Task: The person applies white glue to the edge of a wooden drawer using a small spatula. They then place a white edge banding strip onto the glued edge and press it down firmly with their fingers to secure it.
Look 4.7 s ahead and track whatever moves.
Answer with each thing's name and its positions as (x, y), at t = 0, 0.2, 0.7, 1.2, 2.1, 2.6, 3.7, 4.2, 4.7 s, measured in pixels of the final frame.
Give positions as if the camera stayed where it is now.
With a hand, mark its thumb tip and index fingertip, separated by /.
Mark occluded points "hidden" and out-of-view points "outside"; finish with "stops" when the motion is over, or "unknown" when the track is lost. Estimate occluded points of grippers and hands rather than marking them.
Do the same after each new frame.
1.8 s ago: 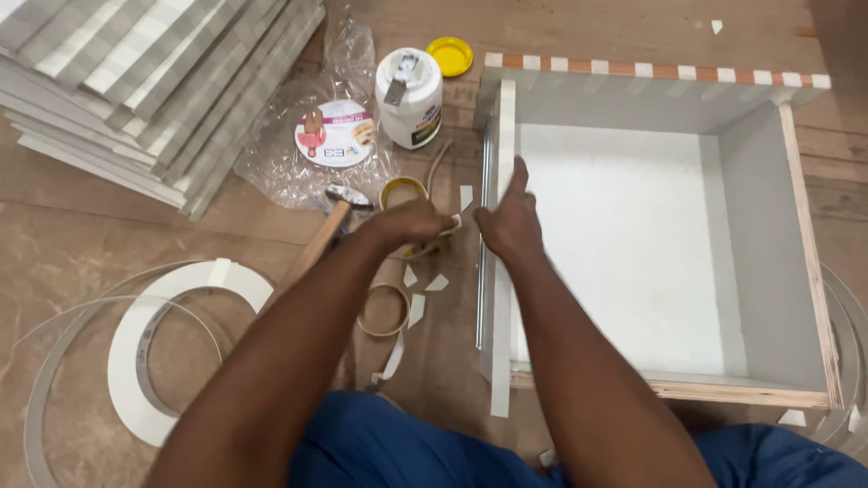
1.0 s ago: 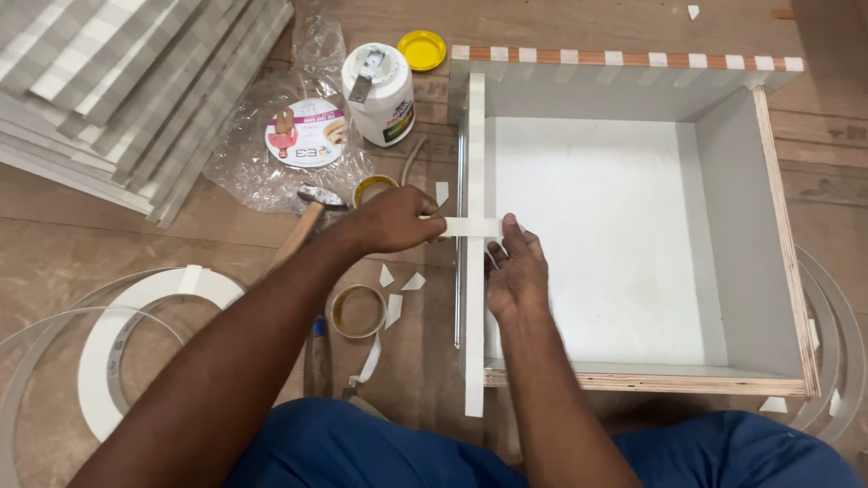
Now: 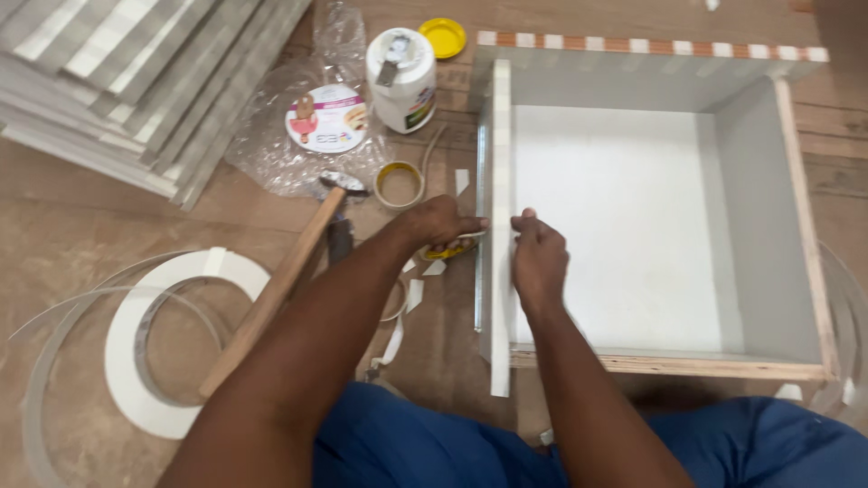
masking tape roll with yellow core: (448, 247) (447, 246) (448, 276) (432, 244) (450, 255) (442, 270) (473, 314) hidden hidden
left hand: (489, 224)/(451, 243) (488, 221)/(454, 246) (472, 240)/(465, 258) (439, 272)/(440, 266) (469, 250)/(450, 263) (478, 251)/(445, 270) (483, 324)/(463, 326) (460, 290)/(446, 297) (460, 293)/(445, 302)
right hand: (519, 215)/(506, 230) (484, 217)/(504, 235) (480, 216)/(511, 221) (483, 243)/(486, 247) (507, 237)/(495, 247) (502, 241)/(500, 247) (508, 296)/(504, 297) (526, 278)/(526, 272) (529, 284)/(529, 274)

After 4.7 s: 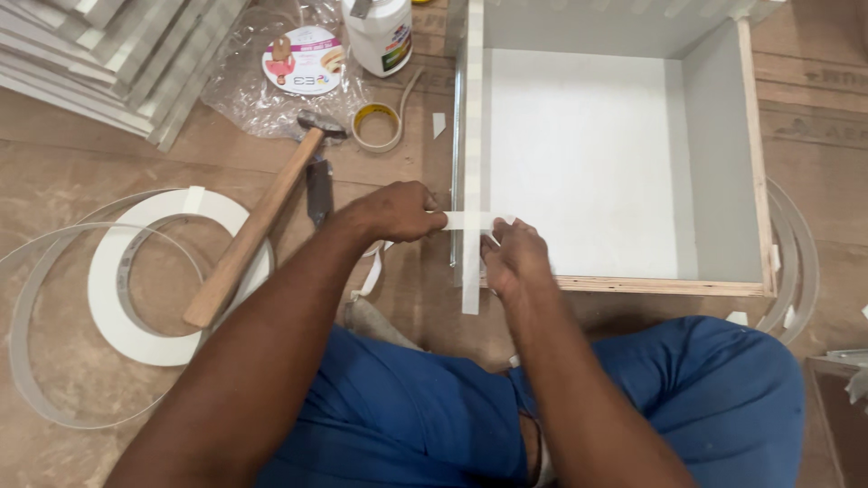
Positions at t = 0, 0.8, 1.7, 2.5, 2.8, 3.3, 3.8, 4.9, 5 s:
white wooden drawer: (606, 146) (606, 146) (606, 146) (606, 146) (606, 146) (592, 148) (588, 147) (556, 132) (556, 134)
masking tape roll with yellow core: hidden hidden hidden (413, 230) (414, 235) (415, 235) (407, 235) (407, 258) (408, 257)
left hand: (439, 224)/(425, 235) (448, 223)/(431, 225) (432, 218)/(422, 220) (426, 223)/(416, 238) (440, 225)/(415, 244) (442, 225)/(418, 242) (445, 224)/(421, 239) (424, 245)/(424, 233) (416, 231)/(411, 222)
right hand: (505, 224)/(506, 218) (470, 191)/(487, 237) (493, 218)/(498, 237) (480, 222)/(486, 241) (470, 221)/(476, 242) (465, 220)/(477, 239) (474, 178)/(462, 223) (460, 223)/(427, 213) (466, 228)/(430, 217)

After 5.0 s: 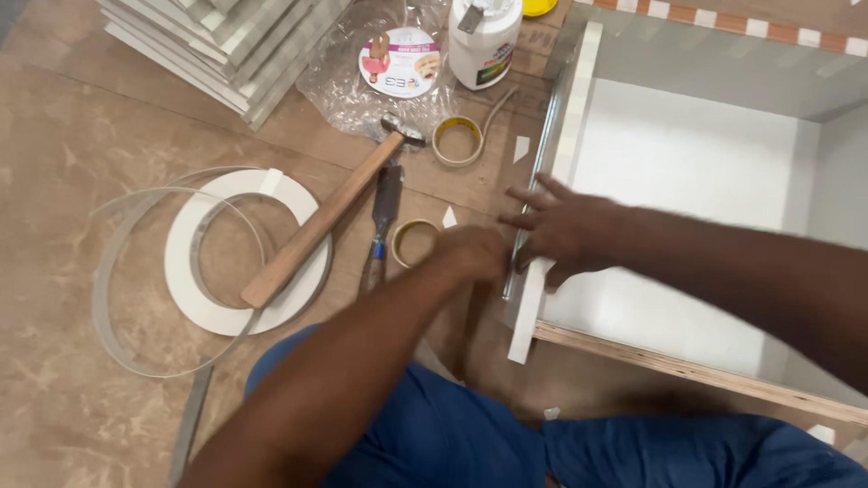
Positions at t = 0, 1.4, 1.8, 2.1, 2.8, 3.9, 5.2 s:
white wooden drawer: (692, 207) (731, 230) (731, 230) (731, 230) (731, 230) (715, 214) (720, 206)
masking tape roll with yellow core: (483, 301) (524, 326) (505, 306) (501, 303) (492, 298) (485, 299) hidden
left hand: (498, 277)/(494, 263) (542, 355)/(515, 343) (514, 318)/(494, 309) (508, 303)/(495, 300) (516, 297)/(489, 306) (514, 296)/(482, 304) (491, 299)/(486, 287)
right hand: (557, 297)/(518, 272) (581, 339)/(589, 351) (563, 324)/(585, 342) (567, 321)/(596, 343) (547, 307)/(569, 324) (535, 304)/(556, 290) (546, 319)/(512, 299)

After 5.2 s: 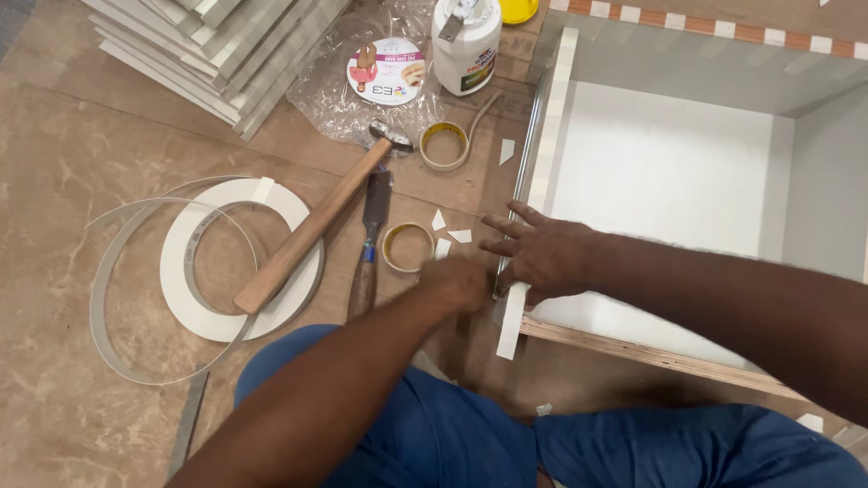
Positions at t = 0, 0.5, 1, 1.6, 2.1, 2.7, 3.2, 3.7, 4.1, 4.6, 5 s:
white wooden drawer: (681, 197) (726, 223) (726, 227) (738, 221) (718, 214) (673, 214) (669, 210) (674, 214) (656, 207) (651, 204) (650, 200)
masking tape roll with yellow core: hidden (450, 229) (462, 249) stops
left hand: (481, 299)/(476, 288) (491, 250)/(472, 241) (561, 268)/(514, 213) (530, 263)/(510, 192) (523, 258)/(511, 176) (789, 176)/(811, 132) outside outside outside outside outside
right hand: (532, 311)/(500, 295) (563, 315)/(533, 256) (597, 356)/(609, 332) (680, 330)/(724, 283) (808, 249)/outside outside outside outside outside outside outside

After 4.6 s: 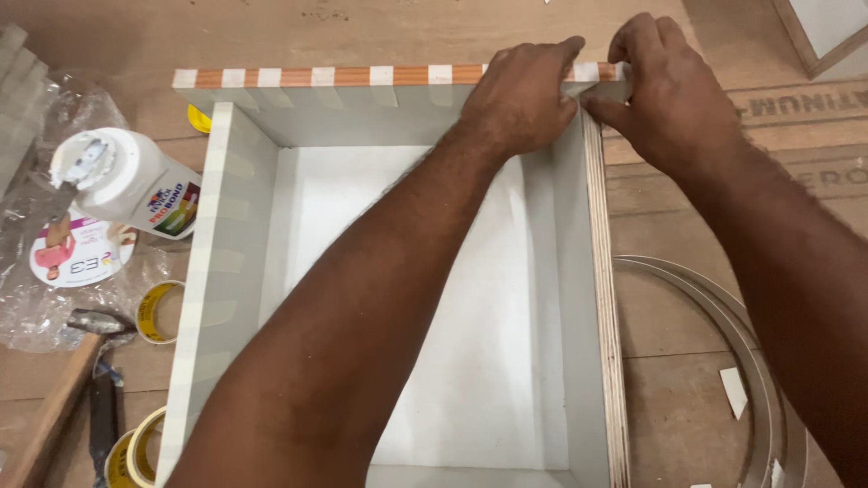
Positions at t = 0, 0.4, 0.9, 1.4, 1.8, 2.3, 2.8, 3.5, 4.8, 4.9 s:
white wooden drawer: (403, 285) (399, 281) (407, 284) (407, 283) (406, 286) (399, 289) (444, 295) (438, 313) (421, 303) (421, 303)
small metal glue spatula: (71, 186) (71, 186) (71, 186) (71, 186) (71, 186) (71, 186) (101, 182) (139, 177) (149, 204) (219, 178)
left hand: (565, 100)/(575, 37) (561, 98)/(568, 64) (569, 101)/(573, 38) (562, 98)/(573, 36) (563, 98)/(573, 36) (562, 88)/(575, 41) (159, 152)/(148, 126) (100, 165)/(111, 160) (139, 224)/(157, 217) (209, 228)/(226, 217)
right hand: (593, 110)/(623, 52) (582, 113)/(603, 28) (605, 108)/(617, 53) (601, 94)/(615, 44) (616, 91)/(620, 52) (613, 106)/(630, 41) (584, 245)/(584, 205) (564, 275)/(579, 242) (691, 269)/(673, 251) (716, 267)/(691, 251)

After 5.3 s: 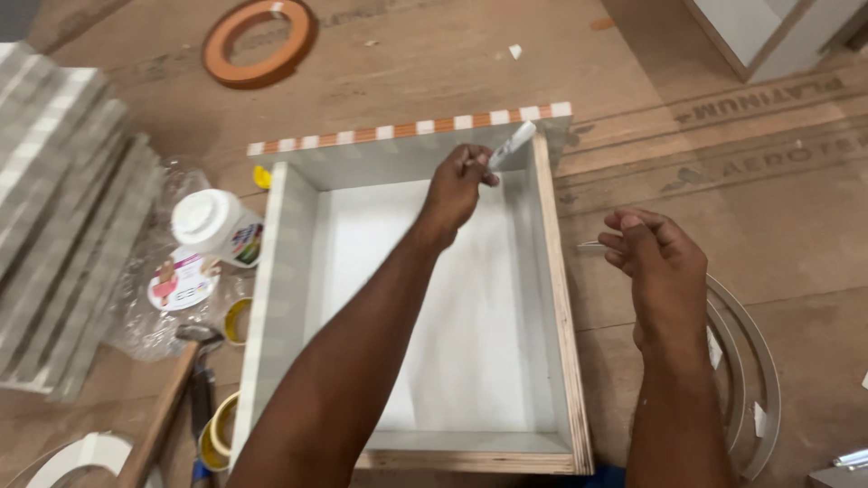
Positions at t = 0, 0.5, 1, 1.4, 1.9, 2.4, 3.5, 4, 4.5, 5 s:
small metal glue spatula: (510, 146) (523, 148) (519, 164) (534, 168) (530, 190) (539, 241) (529, 140) (529, 140) (551, 152) (555, 140)
left hand: (483, 155)/(491, 161) (495, 157)/(503, 159) (494, 171)/(497, 171) (513, 189)/(513, 177) (504, 216)/(504, 197) (507, 263)/(515, 245) (500, 154)/(504, 142) (498, 149)/(501, 140) (516, 154)/(524, 146) (529, 160)/(534, 150)
right hand: (631, 220)/(618, 213) (633, 205)/(617, 200) (639, 205)/(624, 201) (644, 205)/(628, 201) (649, 205)/(635, 201) (652, 205)/(635, 200) (657, 205)/(637, 202) (651, 206)/(631, 205) stops

